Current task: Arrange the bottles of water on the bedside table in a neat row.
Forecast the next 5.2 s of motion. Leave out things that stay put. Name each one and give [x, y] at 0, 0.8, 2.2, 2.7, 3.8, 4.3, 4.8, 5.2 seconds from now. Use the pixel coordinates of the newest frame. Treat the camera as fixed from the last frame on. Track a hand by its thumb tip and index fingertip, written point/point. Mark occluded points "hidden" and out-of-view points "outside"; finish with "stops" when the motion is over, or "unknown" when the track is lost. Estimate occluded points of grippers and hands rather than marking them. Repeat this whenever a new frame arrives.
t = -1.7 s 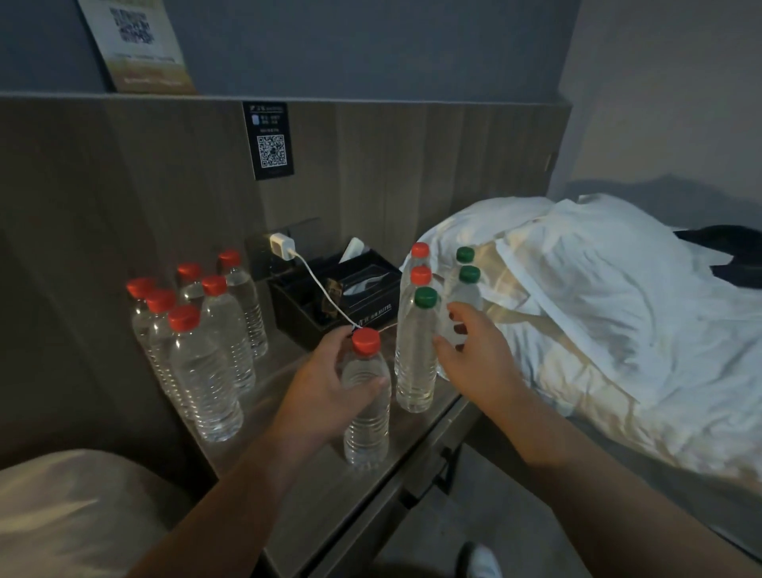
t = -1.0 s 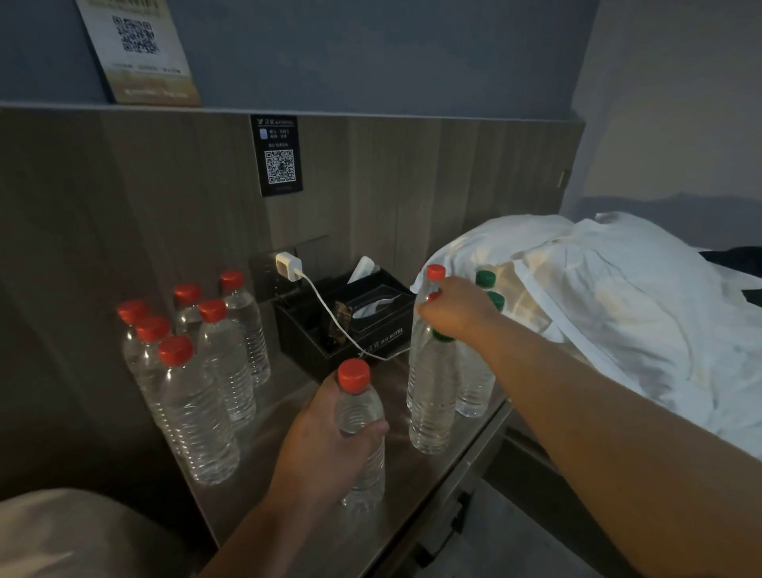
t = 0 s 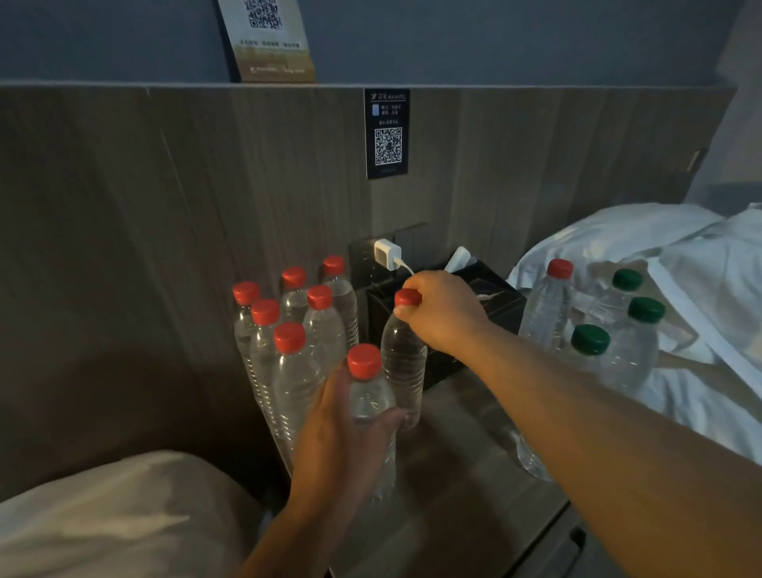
red-capped water bottle: [369, 423] [367, 407] [382, 353] [388, 353] stops
red-capped water bottle: [405, 358] [396, 342] [355, 324] [352, 328] [363, 305] stops
red-capped water bottle: [547, 313] [547, 313] [547, 313] [547, 313] [547, 313] [547, 313] [544, 320] [510, 296]
green-capped water bottle: [569, 379] [569, 379] [569, 379] [569, 379] [569, 379] [569, 379] [573, 400] [567, 413]
left hand: [409, 408]/[373, 356] [406, 304]/[413, 280] [366, 287]/[369, 272] [363, 290]/[366, 280] [458, 267]/[457, 255] [587, 274]/[569, 248] [569, 289]/[563, 269] [537, 230]/[529, 212]
right hand: [396, 305]/[399, 308] [346, 412]/[378, 358] [358, 381]/[369, 355] [368, 382]/[371, 355] [496, 380]/[485, 366] [595, 334]/[599, 311] [553, 357]/[574, 340] [559, 363]/[571, 364]

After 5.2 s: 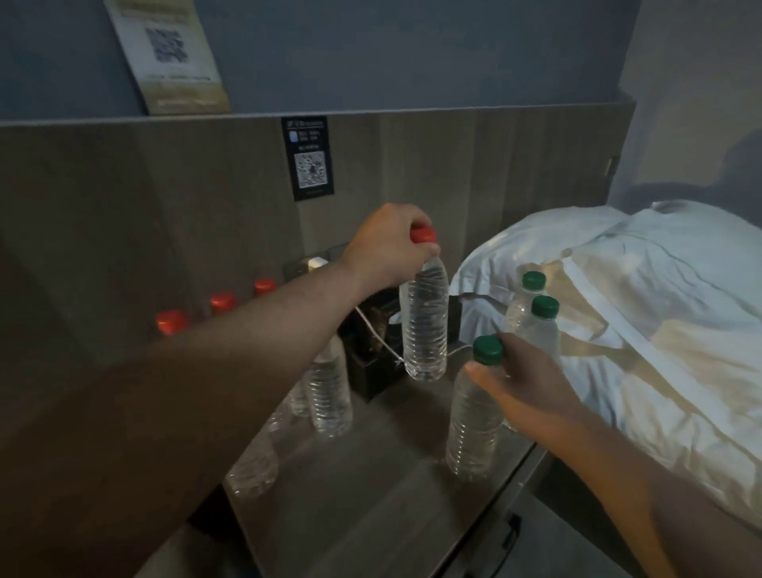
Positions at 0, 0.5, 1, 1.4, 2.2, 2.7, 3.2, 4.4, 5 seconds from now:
red-capped water bottle: [424, 305] [287, 383] [283, 394] [281, 382] stops
green-capped water bottle: [476, 408] [380, 427] [365, 415] [365, 406] [349, 391] stops
green-capped water bottle: [536, 346] [536, 346] [536, 346] [536, 346] [536, 346] [536, 346] [536, 346] [467, 388] [267, 493]
green-capped water bottle: [522, 310] [522, 310] [522, 310] [522, 310] [522, 310] [522, 310] [522, 310] [520, 334] [392, 411]
left hand: [439, 243]/[433, 228] [296, 321]/[297, 299] [287, 351]/[286, 332] [241, 342]/[219, 308] [275, 447]/[229, 419] [277, 450]/[230, 427] [354, 464]/[359, 461] [499, 386]/[476, 348] [301, 479]/[268, 433]
right hand: [466, 363]/[477, 363] [366, 377]/[372, 376] [342, 421]/[363, 395] [343, 444]/[359, 404] [340, 435]/[340, 393] [335, 435]/[342, 389] [512, 452]/[511, 427] [517, 298]/[522, 296] [377, 360]/[387, 361]

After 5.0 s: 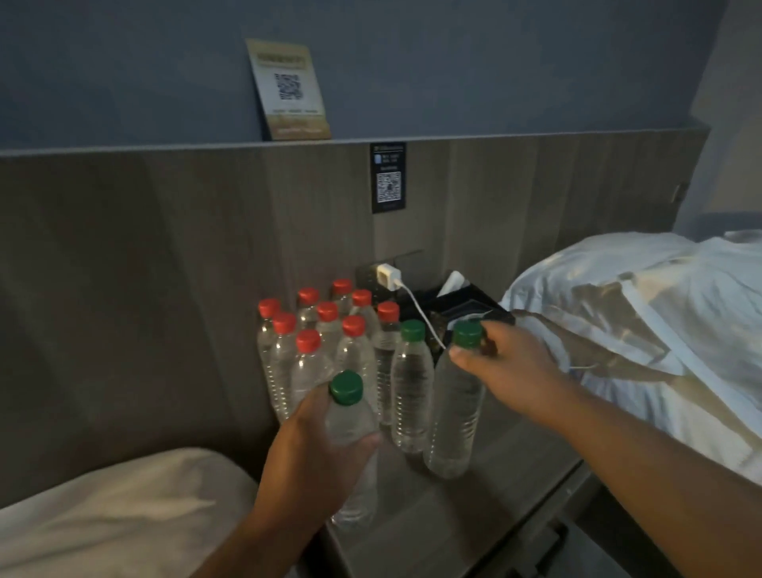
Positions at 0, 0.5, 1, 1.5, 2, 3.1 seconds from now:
green-capped water bottle: [351, 450] [330, 438] [335, 428] [332, 417] [309, 437] [328, 438]
green-capped water bottle: [456, 399] [384, 414] [386, 412] [378, 403] [373, 412] [369, 431]
left hand: [385, 439]/[357, 400] [357, 421]/[328, 384] [383, 460]/[319, 404] [375, 448]/[322, 401] [374, 443]/[332, 424] [392, 410]/[323, 418]
right hand: [450, 350]/[458, 352] [373, 376]/[381, 361] [387, 444]/[414, 376] [370, 436]/[411, 368] [405, 424]/[409, 367] [409, 435]/[396, 395]

